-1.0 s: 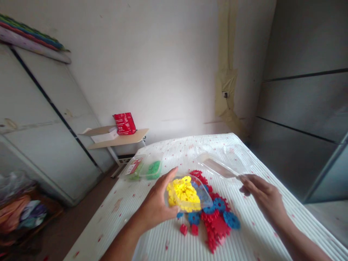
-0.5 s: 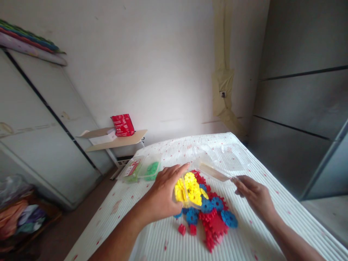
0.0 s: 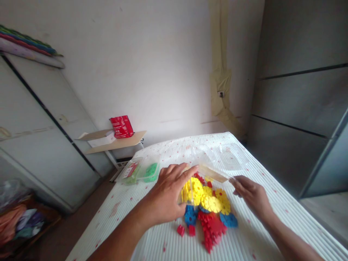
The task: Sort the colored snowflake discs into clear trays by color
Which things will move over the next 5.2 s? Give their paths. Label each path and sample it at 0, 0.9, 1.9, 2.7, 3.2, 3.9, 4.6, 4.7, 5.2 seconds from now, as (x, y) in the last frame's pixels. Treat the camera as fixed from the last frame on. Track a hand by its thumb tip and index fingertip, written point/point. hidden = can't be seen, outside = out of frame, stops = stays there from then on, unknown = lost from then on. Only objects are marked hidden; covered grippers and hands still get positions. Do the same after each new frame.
clear plastic tub: (186, 188) (177, 185) (167, 156) (184, 156) (186, 158) stops
clear lid with white label: (211, 173) (212, 173) (245, 148) (239, 150) (226, 156) (145, 221) (119, 259) (120, 260) (102, 248)
yellow snowflake discs: (202, 196) (213, 200) stops
left hand: (180, 201)/(198, 169) (168, 197)/(197, 175) (177, 164)/(169, 165) (187, 167)/(188, 166) (190, 168)/(188, 159) (128, 228)/(133, 214) (104, 250)/(112, 240) (105, 252)/(110, 243) (104, 253)/(111, 242)
right hand: (231, 180)/(231, 184) (230, 181)/(231, 185) (253, 171)/(257, 174) (250, 172)/(253, 175) (241, 176)/(244, 176) (166, 233)/(167, 248) outside outside outside/(148, 246)

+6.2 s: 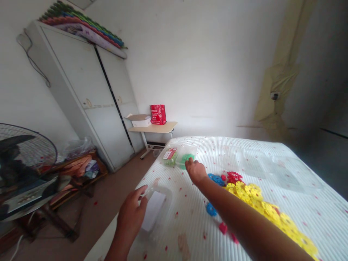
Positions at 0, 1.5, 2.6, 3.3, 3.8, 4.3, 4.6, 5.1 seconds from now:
clear plastic tub: (185, 159) (225, 198) (223, 193) (226, 190) (207, 176) (225, 193) (231, 198) (229, 198)
plain clear lid: (185, 154) (232, 194) (277, 179) (273, 181) (260, 186) (233, 195) (236, 198) (233, 198)
green snowflake discs: (187, 159) (221, 196) (224, 196) (240, 214) stops
left hand: (144, 196)/(147, 187) (216, 191)/(226, 190) (224, 180)/(223, 175) (231, 180)/(221, 165) (210, 173)/(203, 162) (212, 188)/(217, 183) (218, 191)/(220, 185) (221, 196)/(221, 190)
right hand: (184, 171)/(184, 165) (256, 236)/(268, 255) (317, 210)/(318, 217) (311, 209)/(315, 219) (300, 210)/(307, 221) (262, 217)/(262, 218) (259, 216)/(258, 210) (259, 218)/(260, 222)

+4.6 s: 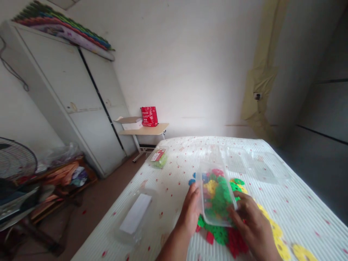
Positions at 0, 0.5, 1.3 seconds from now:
clear plastic tub: (212, 194) (211, 194) (190, 154)
plain clear lid: (216, 194) (213, 194) (279, 167)
left hand: (197, 188)/(201, 183) (200, 193)/(201, 187) (187, 157)/(187, 160)
right hand: (233, 208)/(233, 203) (233, 210)/(234, 214) (267, 195)/(269, 192)

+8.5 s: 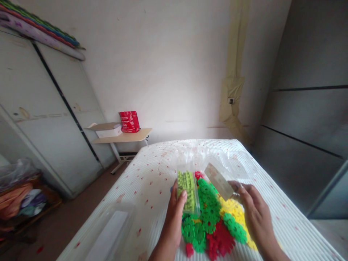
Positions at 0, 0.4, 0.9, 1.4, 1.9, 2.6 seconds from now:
clear plastic tub: (188, 192) (195, 191) (193, 186) (187, 185) (169, 173) (140, 177)
clear lid with red label: (219, 181) (222, 184) (227, 181) (225, 179) (224, 179) (222, 181)
lime green square pieces: (186, 191) (198, 190) (213, 203) stops
left hand: (183, 190)/(178, 179) (189, 186)/(182, 174) (189, 184)/(179, 172) (184, 184)/(174, 170) (164, 176)/(160, 166) (130, 172)/(135, 178)
right hand: (241, 188)/(233, 187) (242, 188)/(234, 187) (246, 190)/(238, 187) (242, 195)/(236, 188) (243, 196)/(237, 189) (238, 199)/(234, 191)

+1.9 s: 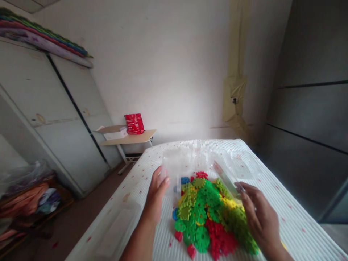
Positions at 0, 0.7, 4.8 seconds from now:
clear plastic tub: (171, 173) (146, 177) (167, 162)
clear lid with red label: (225, 178) (222, 181) (118, 228)
left hand: (166, 176)/(162, 166) (135, 172)/(140, 178) (116, 259)/(113, 232)

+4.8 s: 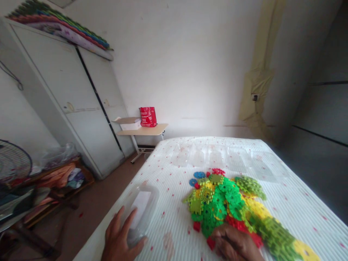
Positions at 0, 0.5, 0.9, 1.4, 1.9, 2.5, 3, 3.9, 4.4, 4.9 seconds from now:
clear lid with red label: (140, 209) (152, 178) (157, 170) stops
yellow snowflake discs: (257, 209) (257, 209) (257, 209) (257, 209) (250, 198) (257, 205) (263, 210) (260, 206) (258, 203) (247, 195)
green snowflake discs: (220, 203) (220, 203) (220, 203) (220, 203) (225, 201) (226, 213) (227, 203) (227, 215) (231, 209) (233, 208)
lime green square pieces: (239, 205) (239, 205) (239, 205) (239, 205) (244, 205) (223, 193) (216, 200) (215, 200) (210, 204) (218, 208)
left hand: (138, 235)/(135, 211) (154, 194)/(150, 179) (158, 179)/(151, 167) (212, 241)/(205, 193) (215, 231)/(216, 197) (208, 210)/(206, 189) (210, 213)/(201, 186) (207, 194)/(204, 178) (201, 211)/(193, 185) (212, 231)/(203, 184)

